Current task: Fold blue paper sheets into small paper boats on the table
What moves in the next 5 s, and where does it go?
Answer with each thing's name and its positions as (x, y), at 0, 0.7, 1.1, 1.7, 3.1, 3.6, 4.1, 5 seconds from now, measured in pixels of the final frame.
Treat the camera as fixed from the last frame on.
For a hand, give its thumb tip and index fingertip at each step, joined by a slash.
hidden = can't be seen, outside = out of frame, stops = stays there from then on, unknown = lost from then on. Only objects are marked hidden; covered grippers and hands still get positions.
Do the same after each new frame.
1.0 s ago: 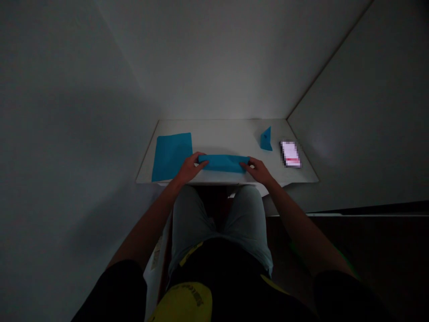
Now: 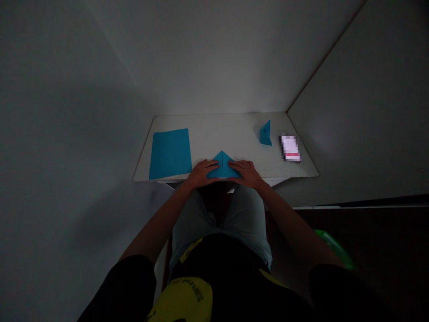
blue paper sheet folded into a boat: (223, 165) (223, 167) (223, 167) (222, 168) (223, 159) (223, 167) (224, 173) (225, 174)
left hand: (219, 181)/(220, 167) (216, 173)/(218, 173) (215, 180)/(218, 172) (213, 169)/(218, 163) (207, 157)/(207, 152) (209, 165)/(210, 161) (208, 181)/(212, 172) (209, 174)/(207, 164)
right hand: (228, 179)/(226, 166) (228, 174)/(227, 168) (231, 178)/(227, 168) (232, 168)/(227, 164) (235, 157)/(238, 145) (235, 166)/(231, 162) (239, 180)/(234, 170) (238, 171)/(240, 164)

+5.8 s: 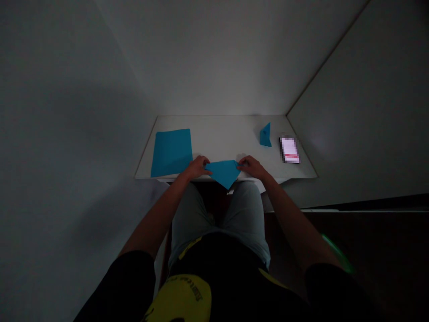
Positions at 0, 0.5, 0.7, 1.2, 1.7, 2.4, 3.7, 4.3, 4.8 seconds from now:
blue paper sheet folded into a boat: (225, 172) (225, 172) (225, 172) (226, 175) (225, 172) (225, 176) (225, 157) (227, 156) (223, 152)
left hand: (210, 174)/(208, 163) (211, 174)/(208, 165) (211, 173)/(209, 166) (211, 173)/(209, 169) (208, 168)/(209, 166) (211, 181)/(212, 171) (213, 161)/(209, 161) (213, 161)/(210, 163) (217, 167)/(214, 168)
right hand: (237, 166)/(239, 164) (236, 165)/(238, 162) (238, 163)/(239, 161) (242, 170)/(241, 165) (242, 168)/(239, 164) (237, 180)/(238, 172) (238, 161)/(238, 157) (233, 159)/(236, 154) (227, 159)/(231, 149)

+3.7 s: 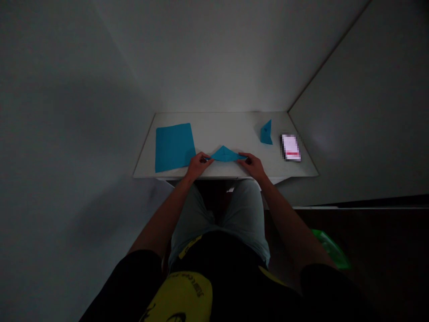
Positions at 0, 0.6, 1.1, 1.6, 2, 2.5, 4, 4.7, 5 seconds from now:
blue paper sheet folded into a boat: (225, 155) (226, 154) (222, 150) (219, 160) (223, 163) (223, 164) (220, 159) (224, 155) (224, 155)
left hand: (213, 160)/(208, 159) (212, 159)/(210, 161) (216, 166)/(214, 166) (213, 162)/(211, 153) (214, 164)/(215, 162) (214, 162)/(215, 155) (218, 161)/(215, 155) (219, 161)/(221, 157) (222, 163)/(220, 157)
right hand: (238, 159)/(238, 155) (233, 157)/(236, 152) (227, 157)/(231, 147) (230, 162)/(225, 157) (232, 167)/(231, 165) (233, 165)/(229, 158) (232, 158)/(230, 157) (224, 156)/(231, 142) (223, 159)/(226, 145)

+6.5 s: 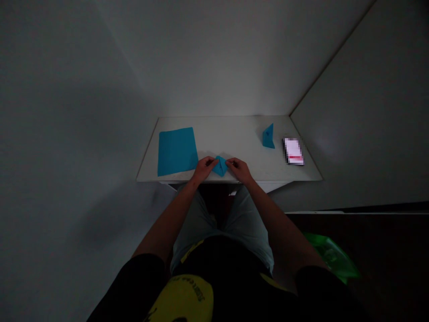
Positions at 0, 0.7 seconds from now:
blue paper sheet folded into a boat: (221, 165) (225, 155)
left hand: (219, 160)/(217, 163) (207, 152)/(205, 158)
right hand: (226, 162)/(225, 162) (240, 154)/(241, 157)

